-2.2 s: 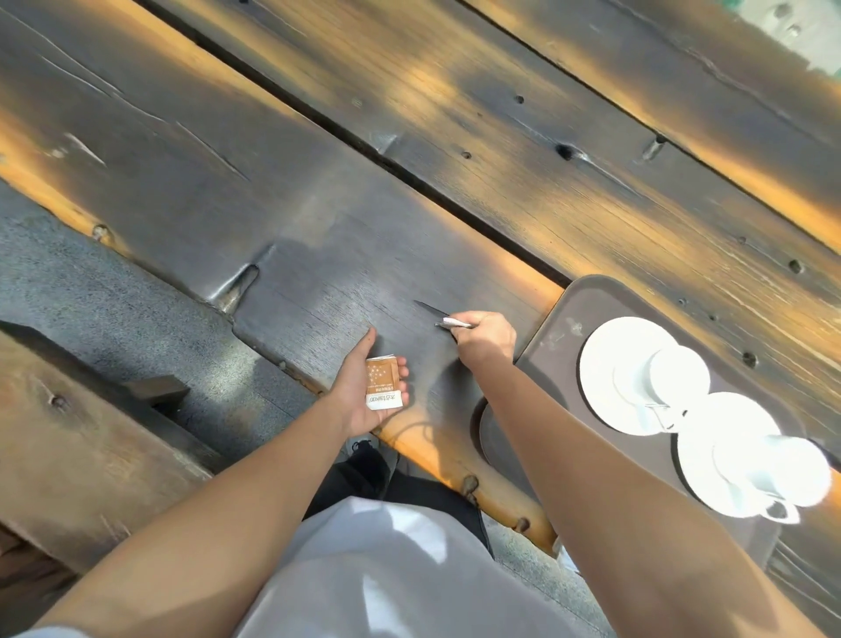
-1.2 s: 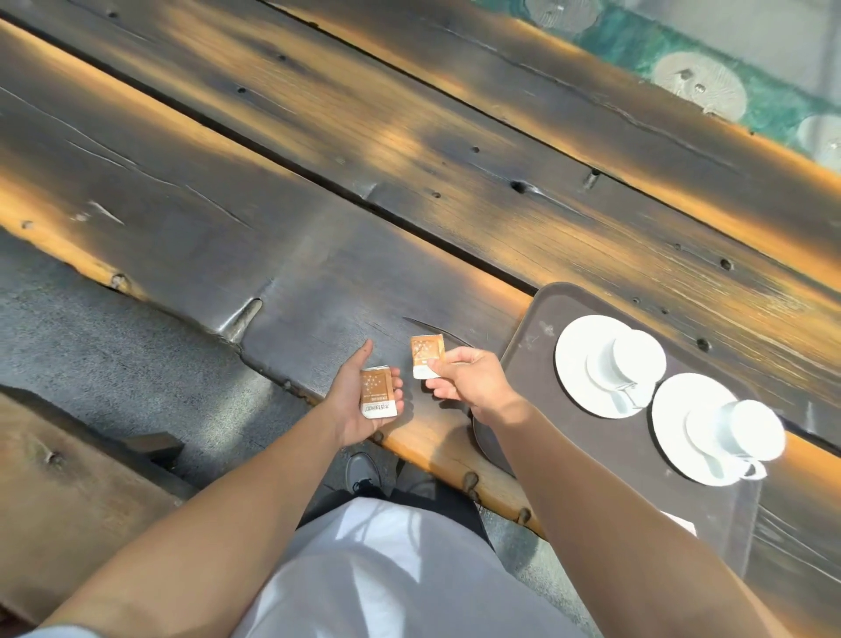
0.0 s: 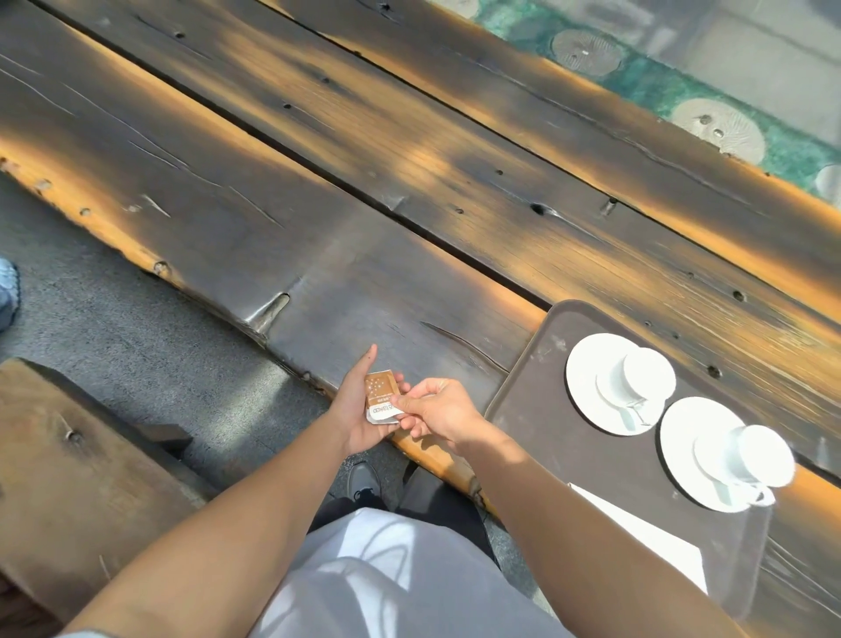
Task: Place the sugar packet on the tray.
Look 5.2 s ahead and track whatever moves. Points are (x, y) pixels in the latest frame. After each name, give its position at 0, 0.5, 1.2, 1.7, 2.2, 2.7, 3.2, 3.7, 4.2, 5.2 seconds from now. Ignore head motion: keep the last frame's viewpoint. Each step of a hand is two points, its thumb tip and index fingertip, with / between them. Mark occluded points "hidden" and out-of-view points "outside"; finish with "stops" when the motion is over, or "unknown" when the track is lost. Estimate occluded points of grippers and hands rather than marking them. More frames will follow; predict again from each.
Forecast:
stack of brown sugar packets: (381, 399) (385, 398) (411, 395) (457, 403) (509, 407) (548, 385) (542, 356) (552, 356) stops
white paper napkin: (650, 539) (650, 539) (650, 539) (650, 539) (650, 539) (650, 539) (650, 539) (650, 539) (650, 539) (652, 559)
left hand: (384, 345)/(404, 380) (395, 346)/(408, 383) (423, 360)/(438, 388) (459, 399)/(466, 401) (519, 405)/(519, 403) (568, 376)/(562, 381) (544, 354)/(539, 350) (546, 349)/(543, 352) (562, 415)/(563, 416) (630, 535)/(644, 551)
right hand: (388, 402)/(403, 403) (389, 397)/(410, 392) (411, 392)/(414, 388) (459, 400)/(465, 398) (518, 403)/(526, 403) (564, 378)/(571, 382) (569, 351)/(569, 350) (582, 343)/(579, 348) (606, 433)/(595, 437) (733, 607)/(709, 604)

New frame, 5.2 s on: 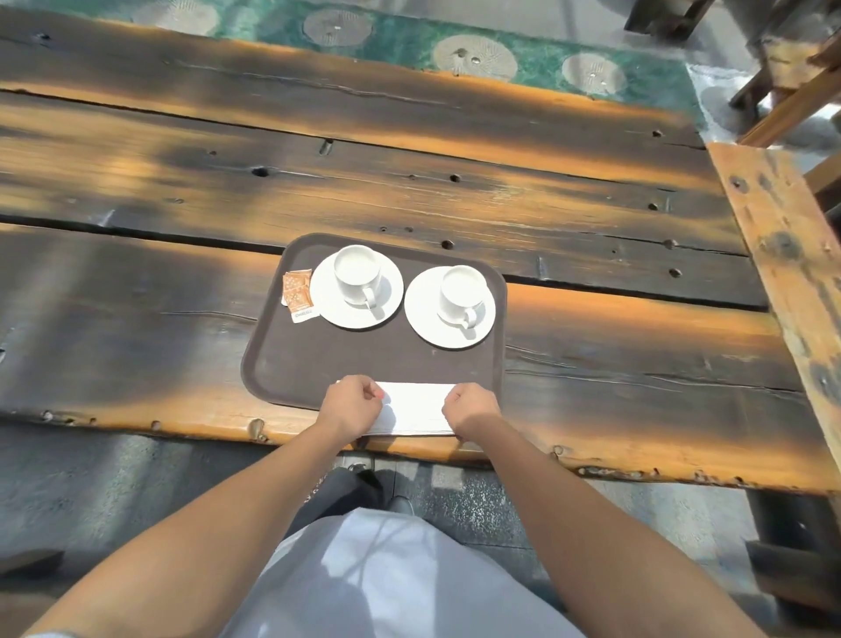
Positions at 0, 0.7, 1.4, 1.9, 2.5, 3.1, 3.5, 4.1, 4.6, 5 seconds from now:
white paper napkin: (411, 408) (399, 436) stops
left hand: (373, 397)/(381, 403) (347, 331)/(349, 339) (362, 319)/(369, 328) (425, 327)/(421, 329) (432, 328)/(424, 330) (422, 324)/(420, 330) (433, 331)/(425, 331) (432, 332)/(425, 330) (432, 332)/(426, 331) (394, 316)/(399, 327)
right hand: (462, 409)/(451, 416) (415, 341)/(413, 345) (428, 324)/(410, 339) (460, 341)/(452, 347) (468, 336)/(459, 350) (473, 324)/(485, 322) (455, 307)/(464, 324) (462, 300)/(463, 317) (452, 307)/(465, 318) (439, 327)/(457, 331)

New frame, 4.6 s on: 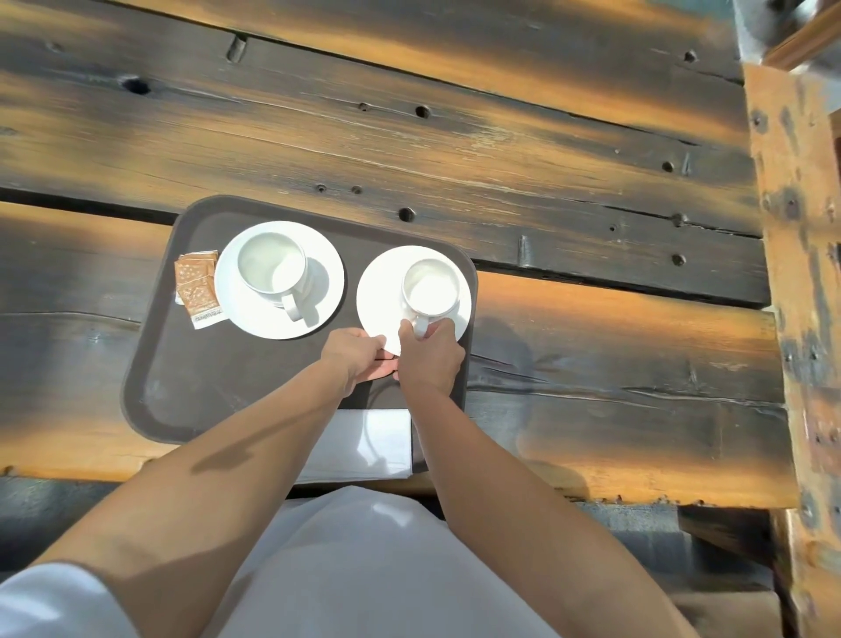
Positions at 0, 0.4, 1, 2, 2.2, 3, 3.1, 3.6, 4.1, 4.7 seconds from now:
white saucer: (279, 281) (279, 281) (280, 282) (294, 284) stops
left hand: (381, 342)/(372, 345) (332, 322)/(339, 336) (263, 326)/(253, 338) (274, 333)/(256, 339) (273, 334)/(256, 340) (270, 334)/(258, 339) (271, 336)/(259, 339) (273, 334)/(257, 343) (246, 345)/(247, 357) (184, 312)/(183, 312)
right hand: (406, 319)/(422, 333) (388, 343)/(413, 344) (273, 323)/(296, 319) (294, 313)/(311, 337) (288, 313)/(302, 340) (273, 311)/(280, 336) (273, 307)/(279, 330) (268, 314)/(281, 316) (299, 359)/(298, 368) (211, 345)/(222, 346)

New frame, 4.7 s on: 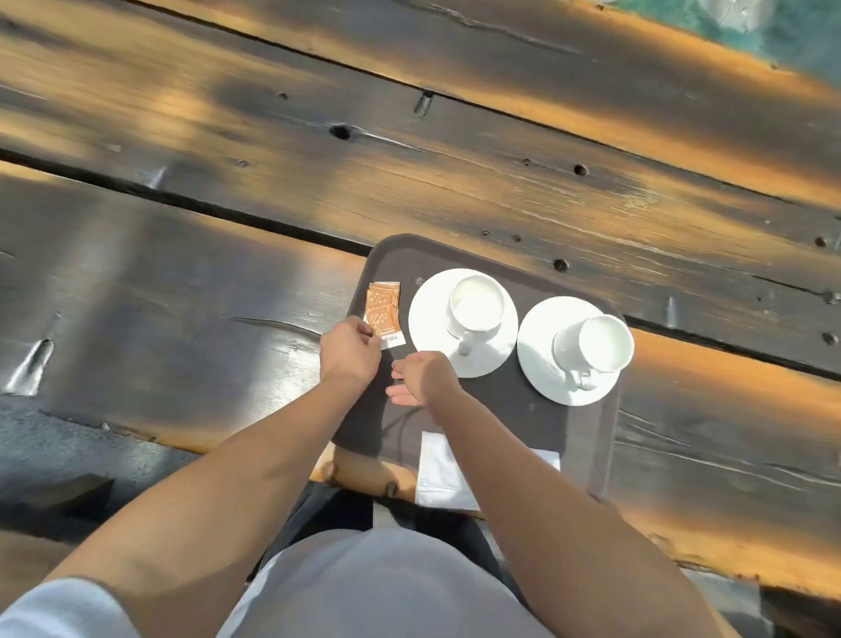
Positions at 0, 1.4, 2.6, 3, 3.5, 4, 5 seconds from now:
stack of brown sugar packets: (382, 313) (377, 305) (379, 291) (382, 288) (385, 291) (385, 296) (382, 299)
left hand: (374, 336)/(370, 335) (362, 306)/(354, 288) (370, 299)/(355, 277) (367, 287)/(371, 285) (368, 263)/(366, 282) (367, 243)/(364, 280) (353, 299)/(387, 317)
right hand: (395, 368)/(395, 369) (396, 307)/(395, 305) (399, 286)/(398, 283) (394, 291)/(394, 283) (401, 269)/(395, 279) (406, 268)/(391, 287) (390, 281)/(383, 276)

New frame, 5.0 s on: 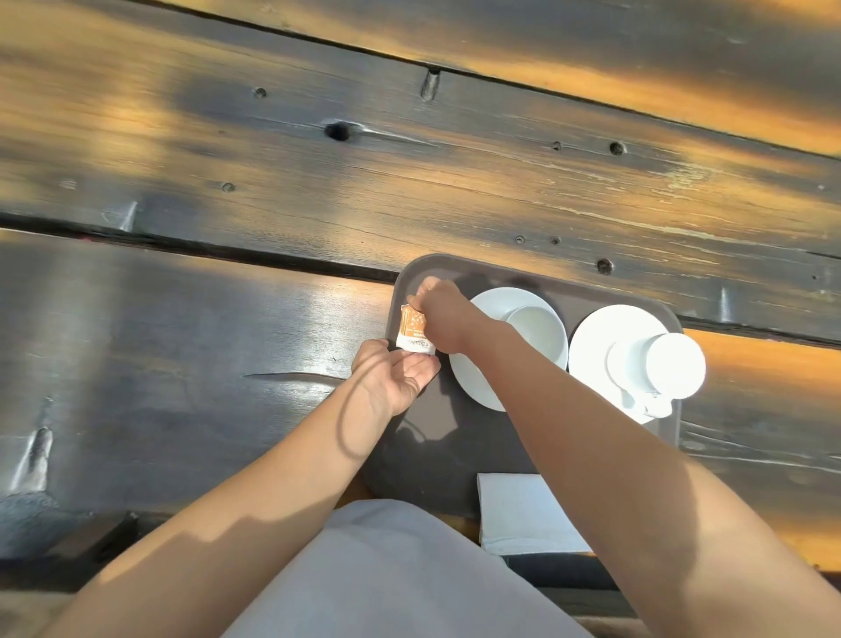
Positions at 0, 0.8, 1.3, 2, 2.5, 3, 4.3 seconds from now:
white paper napkin: (526, 514) (526, 514) (526, 514) (526, 514) (526, 514) (526, 514) (557, 476)
left hand: (387, 342)/(425, 354) (385, 283)/(404, 315) (382, 277)/(409, 319) (371, 309)/(399, 346) (379, 335)/(416, 360) (472, 432)/(481, 438) (504, 493)/(513, 492)
right hand: (424, 313)/(413, 304) (450, 263)/(436, 296) (448, 264)/(434, 301) (458, 290)/(434, 326) (474, 338)/(454, 365) (538, 469)/(522, 468) (622, 510)/(627, 502)

